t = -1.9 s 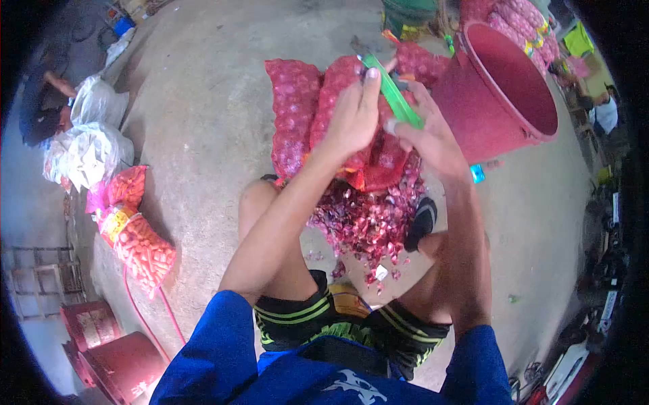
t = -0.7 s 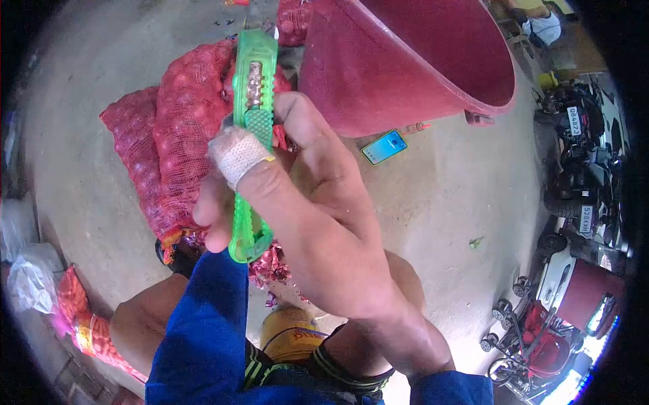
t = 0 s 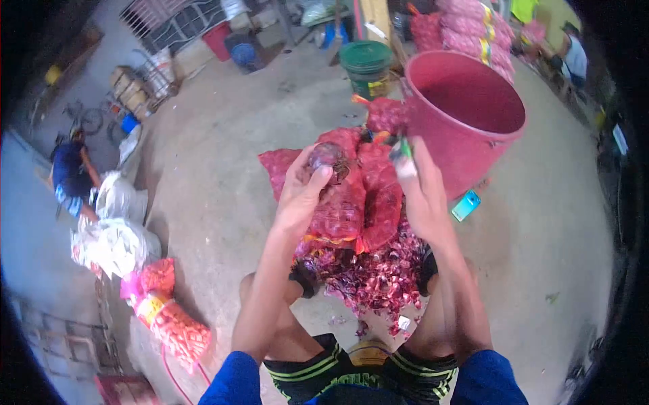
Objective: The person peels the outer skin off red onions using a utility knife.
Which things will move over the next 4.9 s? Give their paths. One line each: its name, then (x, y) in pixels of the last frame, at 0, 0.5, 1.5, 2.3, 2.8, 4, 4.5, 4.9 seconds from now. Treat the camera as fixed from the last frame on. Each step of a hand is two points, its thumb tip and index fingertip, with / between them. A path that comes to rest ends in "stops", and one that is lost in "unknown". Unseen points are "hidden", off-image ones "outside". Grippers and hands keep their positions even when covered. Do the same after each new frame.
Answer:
green utility knife: (405, 150) (357, 185) (378, 174) (357, 194) (344, 196) (340, 195) (383, 210) (350, 197)
red onion: (328, 162) (321, 195) (328, 173) (316, 174) (315, 177) (312, 188) (304, 193) (318, 188)
left hand: (335, 166)/(326, 147) (336, 215)/(320, 169) (340, 193)/(313, 154) (324, 188)/(294, 160) (329, 198)/(299, 162) (323, 205)/(303, 170) (302, 214)/(295, 169) (325, 211)/(303, 167)
right hand: (402, 157)/(399, 146) (361, 197)/(355, 170) (370, 193)/(369, 158) (353, 201)/(346, 164) (349, 204)/(348, 162) (346, 205)/(331, 175) (395, 207)/(388, 194) (354, 207)/(345, 172)

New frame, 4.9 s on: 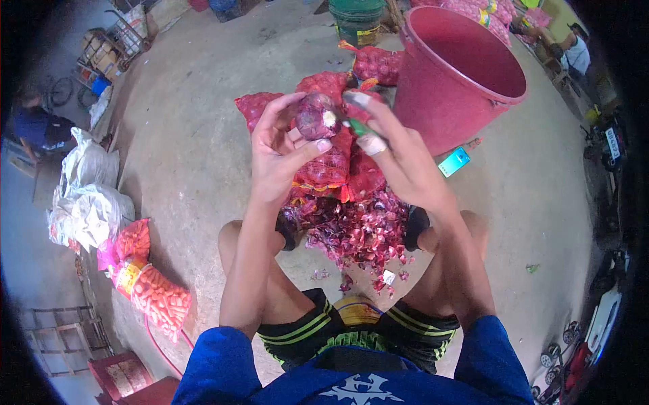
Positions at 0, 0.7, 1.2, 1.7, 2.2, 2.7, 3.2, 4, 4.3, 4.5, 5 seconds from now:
green utility knife: (360, 128) (376, 103) (377, 103) (381, 155) (378, 127) (364, 133) (364, 134) (355, 135) (352, 137) (351, 136) (366, 136)
red onion: (318, 116) (346, 129) (325, 113) (301, 104) (312, 109) (318, 109) (325, 119) (315, 114) (307, 108) (306, 107) (329, 128)
left hand: (326, 144)/(301, 92) (346, 153)/(324, 93) (340, 130)/(317, 85) (302, 126)/(285, 81) (317, 128)/(299, 85) (329, 129)/(306, 87) (331, 134)/(322, 98) (320, 136)/(303, 88) (317, 129)/(295, 85) (317, 128)/(294, 86) (336, 148)/(327, 101)
right hand: (364, 140)/(356, 98) (381, 119)/(373, 81) (381, 120)/(377, 82) (386, 158)/(387, 142) (377, 136)/(375, 94) (360, 143)/(363, 95) (363, 144)/(349, 102) (363, 147)/(351, 101) (351, 149)/(351, 100) (349, 148)/(351, 97) (371, 135)/(357, 118)

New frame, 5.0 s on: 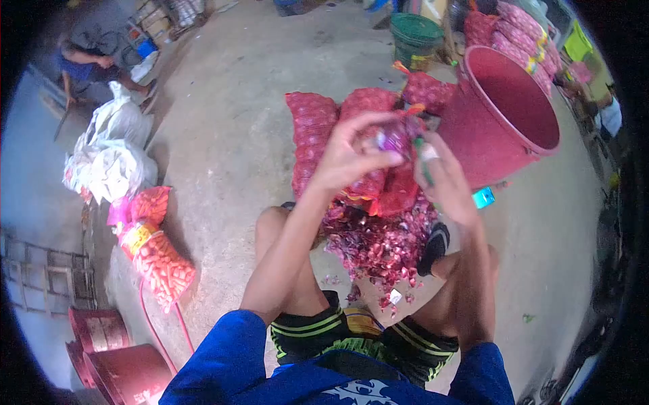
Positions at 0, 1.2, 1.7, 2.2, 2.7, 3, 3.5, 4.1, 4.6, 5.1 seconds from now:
green utility knife: (422, 157) (453, 144) (456, 139) (478, 138) (443, 140) (425, 155) (430, 162) (449, 144) (433, 150) (426, 168)
red onion: (394, 142) (401, 145) (399, 143) (398, 141) (396, 133) (396, 132) (397, 147) (413, 149) (392, 137) (386, 132)
left hand: (398, 161)/(397, 118) (405, 164)/(400, 122) (402, 161)/(396, 120) (401, 159)/(396, 120) (396, 145)/(390, 114) (397, 142)/(392, 111) (380, 136)/(395, 135) (419, 168)/(412, 126) (408, 156)/(382, 118) (387, 147)/(377, 114)
right hand: (427, 157)/(416, 139) (448, 156)/(445, 120) (450, 147)/(449, 119) (458, 137)/(456, 116) (449, 153)/(440, 124) (432, 166)/(431, 124) (434, 174)/(430, 140) (454, 154)/(452, 129) (440, 168)/(437, 139) (424, 177)/(423, 137)

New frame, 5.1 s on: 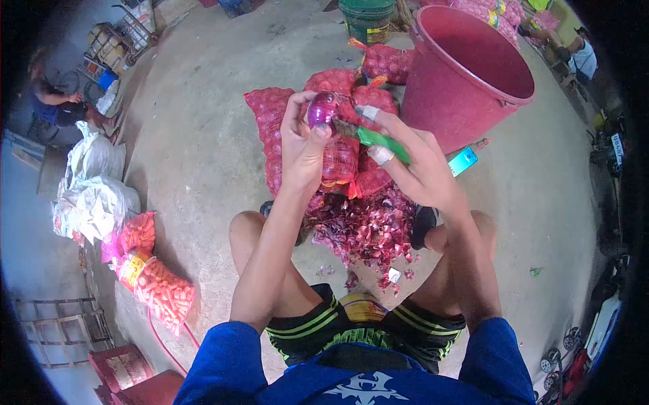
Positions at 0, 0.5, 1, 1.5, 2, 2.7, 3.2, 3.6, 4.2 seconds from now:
green utility knife: (377, 141) (382, 107) (373, 118) (355, 136) (357, 127) (389, 103) (365, 132) (393, 94) (375, 138)
red onion: (327, 111) (331, 115) (321, 111) (316, 111) (318, 110) (335, 124) (330, 116) (343, 126) (335, 121)
left hand: (325, 128)/(317, 95) (329, 121)/(318, 96) (314, 113)/(310, 96) (311, 115)/(307, 96) (309, 107)/(309, 97) (351, 149)/(332, 97) (342, 134)/(321, 95) (350, 155)/(342, 97) (351, 144)/(330, 94)
right hand: (378, 152)/(367, 108) (389, 131)/(380, 100) (381, 140)/(372, 102) (362, 154)/(358, 100) (368, 146)/(355, 105) (398, 119)/(387, 84) (367, 147)/(353, 100) (403, 111)/(392, 75) (382, 149)/(362, 106)

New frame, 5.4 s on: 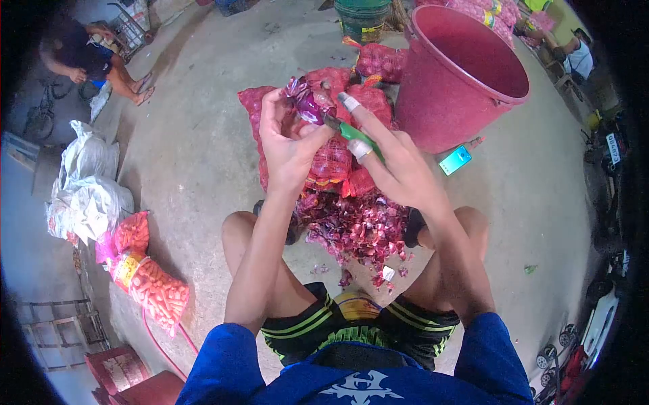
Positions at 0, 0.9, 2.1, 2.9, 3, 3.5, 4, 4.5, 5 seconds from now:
green utility knife: (354, 135) (361, 111) (364, 113) (381, 140) (380, 130) (366, 134) (390, 99) (355, 137) (354, 139)
red onion: (314, 105) (327, 108) (332, 105) (314, 104) (310, 105) (331, 116) (329, 134) (317, 117) (318, 117)
left hand: (333, 124)/(298, 93) (349, 132)/(313, 92) (331, 123)/(317, 82) (327, 126)/(300, 83) (325, 123)/(296, 82) (344, 137)/(313, 91) (341, 161)/(313, 107) (334, 141)/(296, 94) (338, 141)/(292, 100)
right hand: (360, 152)/(351, 101) (369, 131)/(352, 90) (370, 126)/(356, 87) (392, 148)/(386, 120) (387, 145)/(379, 109) (368, 145)/(364, 91) (396, 111)/(394, 82) (364, 148)/(354, 97) (357, 149)/(354, 95)

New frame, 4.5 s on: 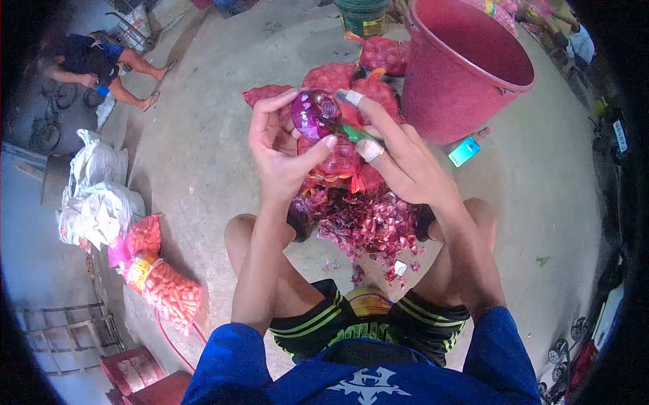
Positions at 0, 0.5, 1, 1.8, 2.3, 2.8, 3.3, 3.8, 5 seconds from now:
green utility knife: (355, 134) (353, 135) (360, 132) (366, 133) (372, 132) (371, 135) (398, 127) (381, 146) (400, 161)
red onion: (315, 114) (316, 115) (317, 118) (321, 116) (332, 112) (332, 114) (325, 117) (333, 126) (338, 144)
left hand: (334, 139)/(293, 93) (338, 138)/(288, 99) (327, 136)/(297, 96) (287, 107)/(312, 99) (343, 142)/(332, 100) (347, 136)/(319, 95) (287, 118)/(329, 111) (303, 119)/(331, 106) (331, 171)/(331, 109)
right hand: (364, 144)/(351, 92) (358, 145)/(351, 91) (366, 143)/(355, 92) (371, 143)/(362, 86) (378, 142)/(370, 89) (381, 144)/(369, 92) (402, 139)/(387, 96) (385, 158)/(366, 107) (397, 164)/(393, 143)

